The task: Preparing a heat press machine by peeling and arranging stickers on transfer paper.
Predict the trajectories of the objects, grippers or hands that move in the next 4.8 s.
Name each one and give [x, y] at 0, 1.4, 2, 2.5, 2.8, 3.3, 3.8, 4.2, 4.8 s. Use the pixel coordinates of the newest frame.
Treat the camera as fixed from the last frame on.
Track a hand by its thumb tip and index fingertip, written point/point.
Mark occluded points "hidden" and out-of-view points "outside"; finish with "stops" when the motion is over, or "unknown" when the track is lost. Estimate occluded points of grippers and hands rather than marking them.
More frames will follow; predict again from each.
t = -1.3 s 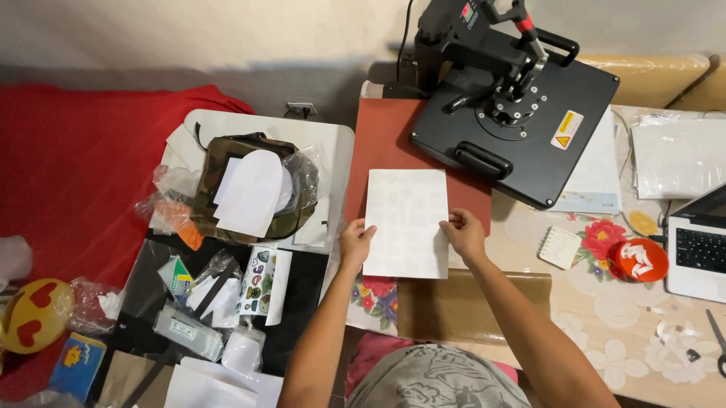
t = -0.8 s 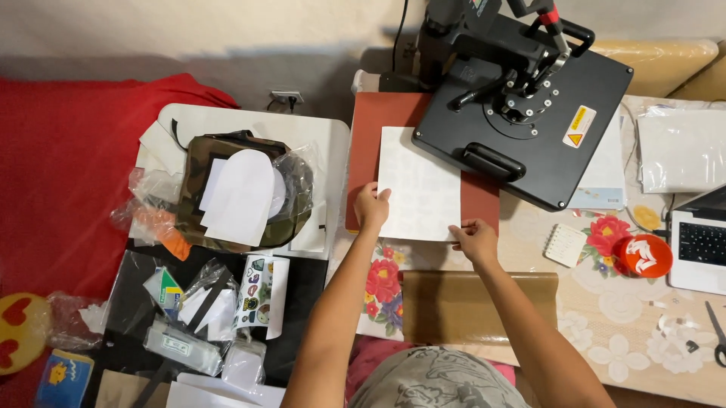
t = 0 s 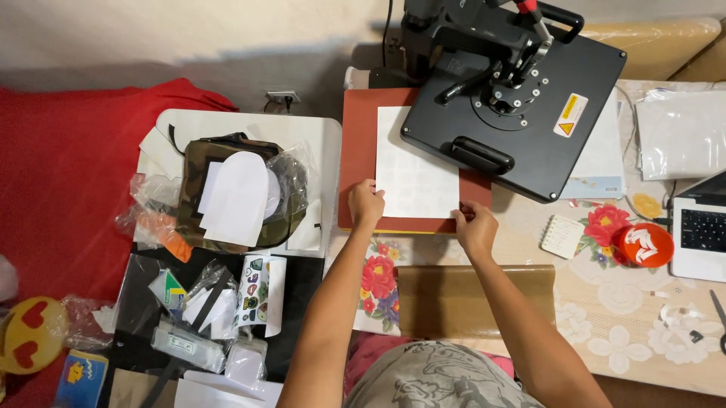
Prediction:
brown Teflon sheet: [474, 300] [460, 293] [490, 242] [446, 258] [436, 267] [428, 254] [429, 217] stops
left hand: [383, 193]/[375, 185] [439, 310]/[419, 281] [455, 263]/[441, 261] [452, 293]/[443, 293] [417, 300]/[428, 294] [372, 222]/[365, 201] [374, 183]/[365, 157] [377, 187]/[370, 158] [375, 172]/[365, 148]
right hand: [456, 212]/[465, 205] [520, 289]/[524, 287] [514, 235]/[520, 220] [475, 249]/[488, 232] [469, 259]/[466, 245] [506, 234]/[503, 238] [504, 206]/[503, 210] [506, 231]/[504, 239] [504, 215]/[502, 222]

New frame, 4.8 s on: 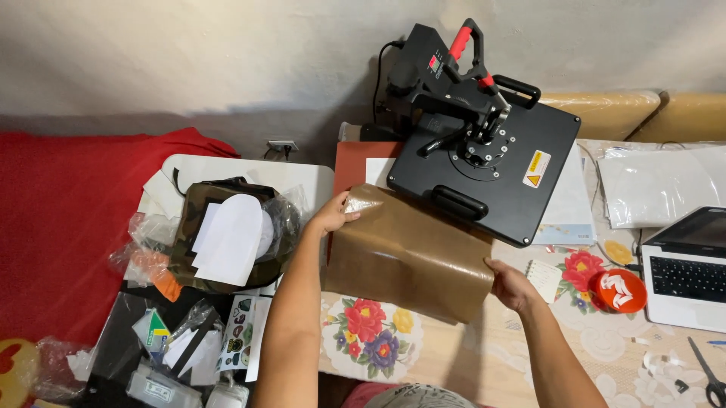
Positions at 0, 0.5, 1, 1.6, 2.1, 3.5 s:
brown Teflon sheet: [411, 255] [400, 239] [404, 231] [404, 213] [404, 212] [351, 215]
black heat press swing platen: [484, 161] [484, 161] [484, 161] [484, 161] [484, 161] [453, 196]
left hand: [362, 214]/[354, 193] [342, 212]/[331, 203] [337, 201]/[326, 195] [339, 206]/[325, 195] [335, 204]/[328, 193] [401, 216]/[376, 203]
right hand: [482, 257]/[481, 264] [473, 258]/[476, 258] [477, 254]/[480, 254] [475, 256]/[477, 257] [471, 254]/[480, 258] [419, 250]/[417, 225]

